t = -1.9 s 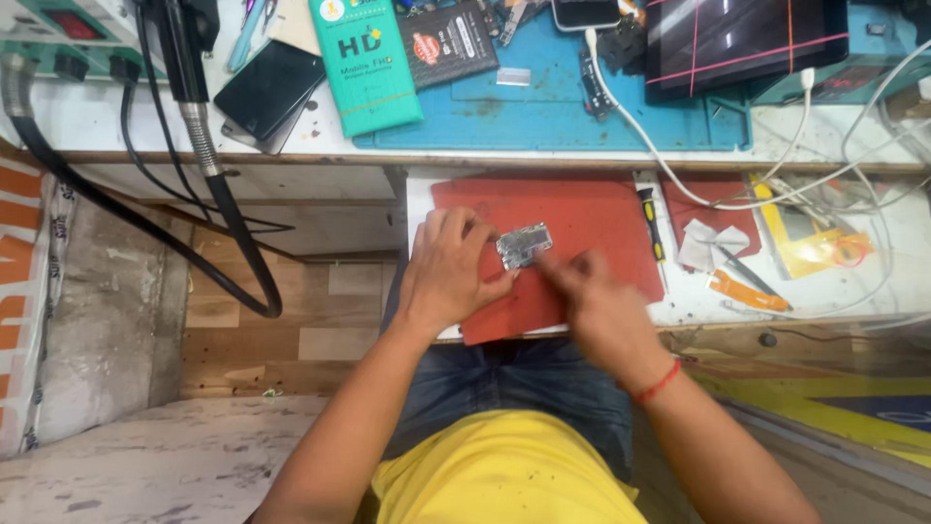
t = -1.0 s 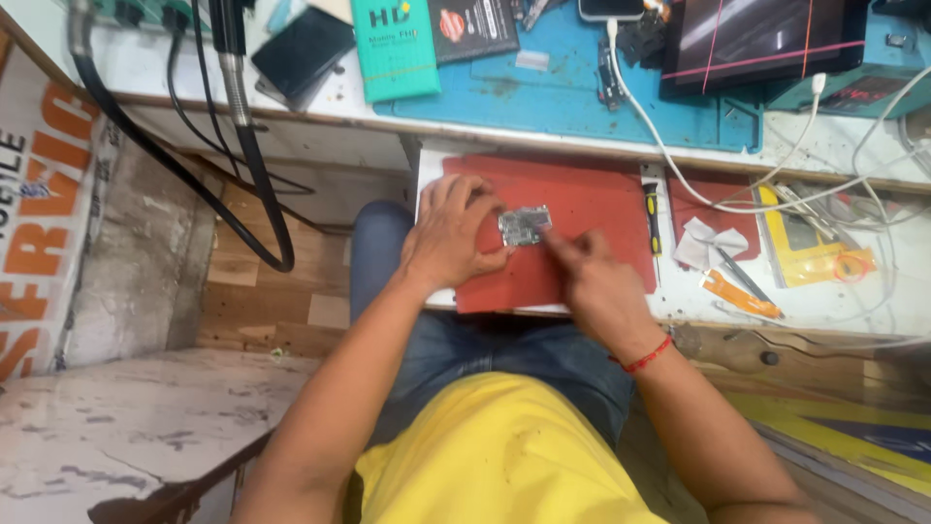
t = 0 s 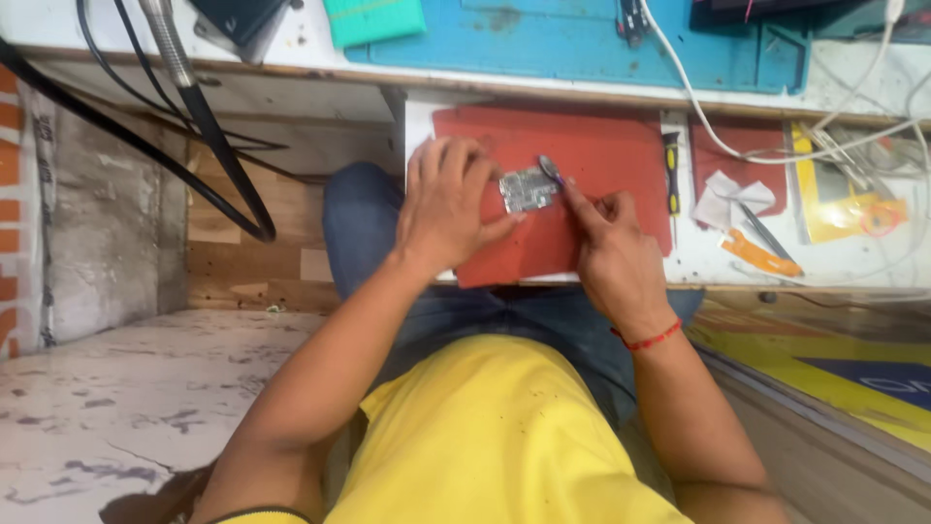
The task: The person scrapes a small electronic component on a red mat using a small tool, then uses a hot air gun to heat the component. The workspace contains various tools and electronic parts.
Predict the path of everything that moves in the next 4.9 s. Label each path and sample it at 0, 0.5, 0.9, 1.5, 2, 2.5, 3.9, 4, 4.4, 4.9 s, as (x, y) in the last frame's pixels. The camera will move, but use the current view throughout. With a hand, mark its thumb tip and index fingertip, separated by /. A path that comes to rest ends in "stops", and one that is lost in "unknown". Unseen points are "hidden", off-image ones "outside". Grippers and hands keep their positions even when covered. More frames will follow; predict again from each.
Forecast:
small cleaning brush: (560, 180) (551, 175) (557, 169) (527, 207) (542, 197) (547, 181) (546, 180) (539, 188) (546, 154) (547, 154)
small silver circuit board: (528, 188) (521, 180) (521, 182) (527, 176) (529, 176) (521, 177) (521, 172) (518, 172) (519, 170) (517, 161)
left hand: (514, 218)/(491, 173) (508, 210)/(485, 165) (508, 210)/(482, 160) (508, 210)/(492, 162) (508, 208)/(494, 158) (507, 211)/(484, 162) (511, 208)/(483, 158) (509, 206)/(484, 158) (507, 202)/(487, 157) (503, 200)/(485, 164)
right hand: (591, 231)/(570, 185) (590, 232)/(560, 181) (591, 225)/(565, 175) (567, 242)/(536, 201) (581, 241)/(547, 195) (579, 228)/(545, 180) (579, 232)/(548, 181) (580, 238)/(541, 186) (577, 216)/(548, 164) (580, 218)/(553, 163)

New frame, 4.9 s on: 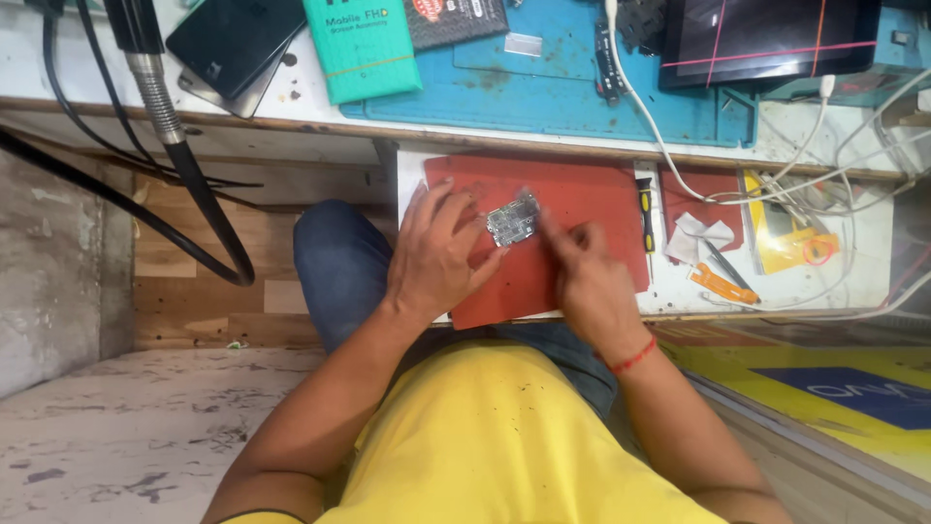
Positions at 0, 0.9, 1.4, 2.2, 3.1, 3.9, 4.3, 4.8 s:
small cleaning brush: (540, 211) (543, 210) (517, 215) (529, 238) (541, 207) (518, 245) (536, 210) (526, 241)
left hand: (501, 255)/(484, 222) (502, 255)/(487, 220) (503, 252)/(492, 205) (502, 257)/(488, 218) stops
right hand: (572, 269)/(545, 220) (570, 256)/(547, 212) (561, 270)/(529, 224) (568, 279)/(533, 237) (578, 261)/(548, 212) (555, 279)/(519, 237) (570, 264)/(542, 216) (570, 280)/(532, 234)

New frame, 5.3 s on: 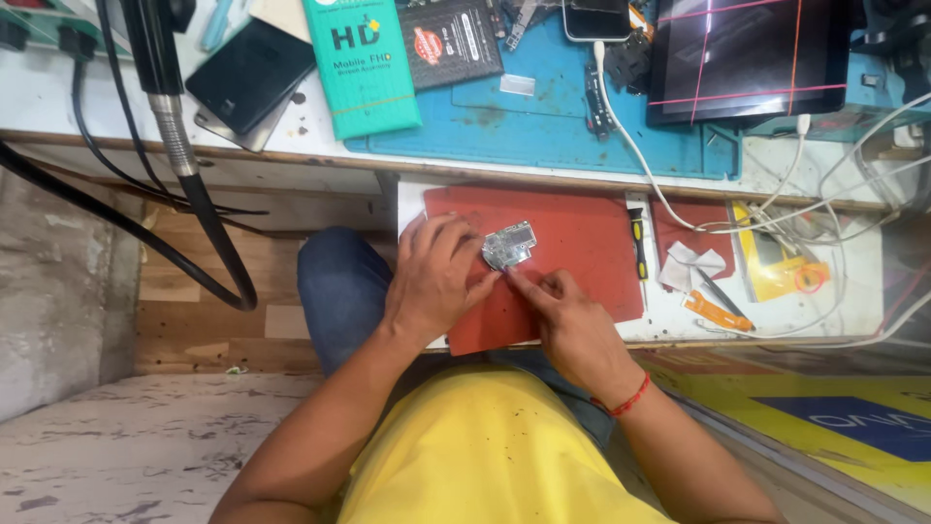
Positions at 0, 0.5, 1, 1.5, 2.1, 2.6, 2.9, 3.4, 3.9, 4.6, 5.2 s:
small cleaning brush: (509, 269) (527, 261) (526, 260) (516, 269) (516, 266) (506, 281) (520, 274) (530, 253) (537, 245) (538, 232) (509, 264)
right hand: (548, 307)/(513, 265) (557, 299)/(529, 247) (558, 296)/(529, 248) (549, 300)/(517, 253) (551, 299)/(515, 255) (542, 315)/(508, 275) (548, 314)/(518, 268) (564, 302)/(535, 257) (563, 291)/(543, 252) (568, 283)/(542, 240) (545, 296)/(511, 257)

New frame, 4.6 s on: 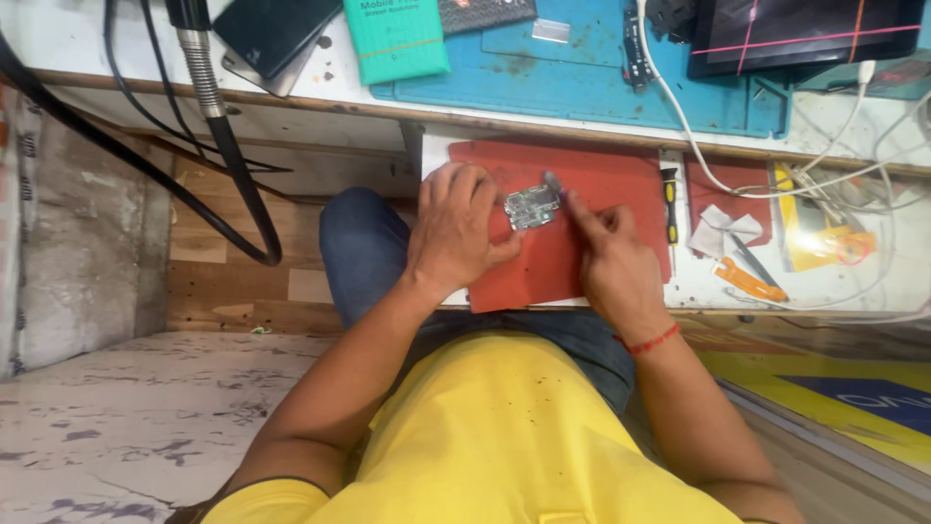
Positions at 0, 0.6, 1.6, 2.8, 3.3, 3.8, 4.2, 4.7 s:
small cleaning brush: (563, 192) (531, 224) (538, 224) (534, 226) (537, 223) (539, 234) (528, 203) (561, 216)
left hand: (517, 233)/(496, 196) (516, 234)/(497, 193) (517, 232)/(502, 194) (520, 232)/(506, 190) (518, 231)/(504, 185) (522, 233)/(509, 175) (516, 232)/(507, 182) (529, 239)/(516, 195)
right hand: (592, 246)/(566, 201) (567, 258)/(534, 217) (576, 263)/(541, 218) (578, 259)/(537, 215) (582, 262)/(543, 221) (574, 269)/(540, 217) (567, 268)/(535, 213) (589, 261)/(562, 214)

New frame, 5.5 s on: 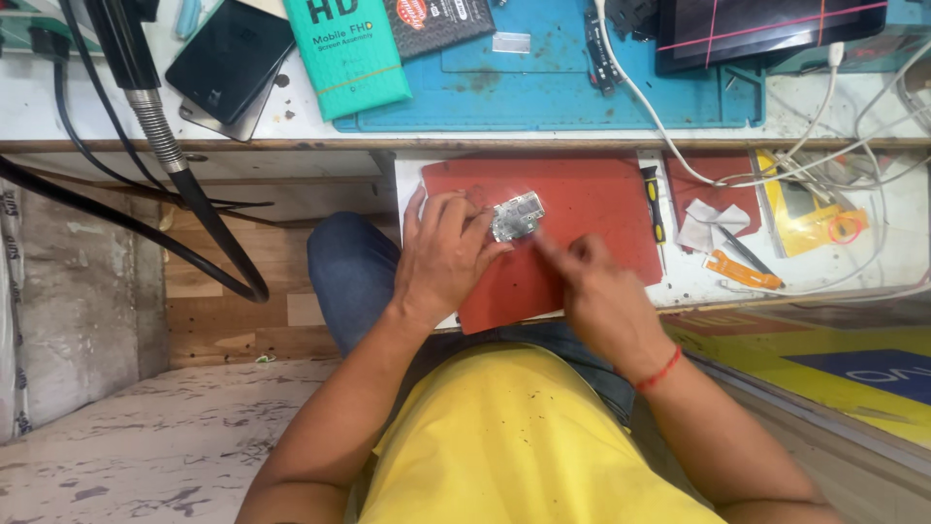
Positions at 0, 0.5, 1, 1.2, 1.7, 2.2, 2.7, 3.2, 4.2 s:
small cleaning brush: (535, 237) (541, 208) (545, 208) (542, 232) (548, 212) (545, 208) (542, 211) (535, 220) (521, 238)
right hand: (573, 276)/(536, 230) (572, 262)/(546, 217) (576, 257)/(549, 214) (575, 269)/(538, 224) (579, 260)/(550, 217) (576, 259)/(547, 216) (580, 263)/(546, 220) (570, 268)/(539, 222) (566, 277)/(525, 235)

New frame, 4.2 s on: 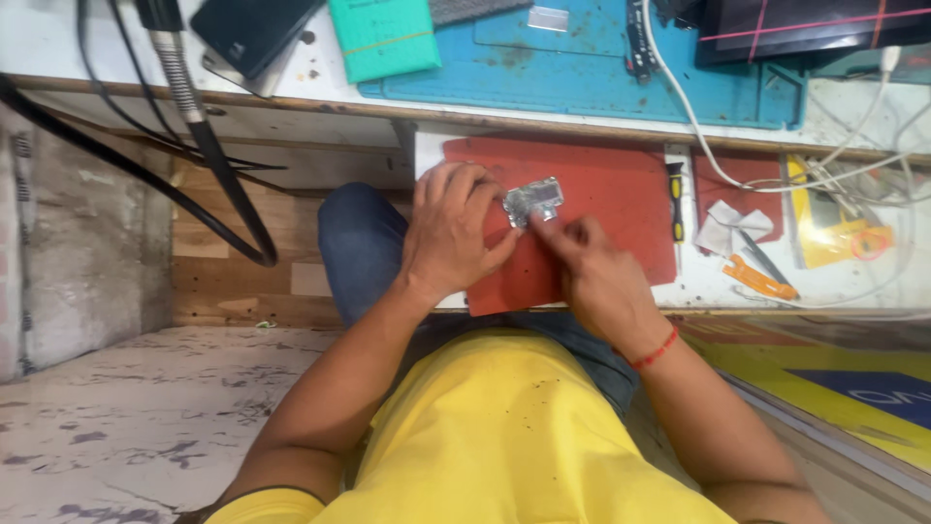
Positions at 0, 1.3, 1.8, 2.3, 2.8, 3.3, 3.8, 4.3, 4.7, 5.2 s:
small cleaning brush: (534, 218) (536, 224) (534, 225) (540, 225) (546, 230) (560, 220) (563, 192) (566, 185) (537, 220) (539, 196)
right hand: (577, 261)/(539, 216) (576, 266)/(543, 213) (577, 270)/(540, 216) (585, 266)/(545, 213) (588, 272)/(551, 222) (586, 259)/(559, 216) (589, 245)/(564, 197) (590, 238)/(568, 191) (577, 259)/(538, 214) (578, 253)/(547, 205)

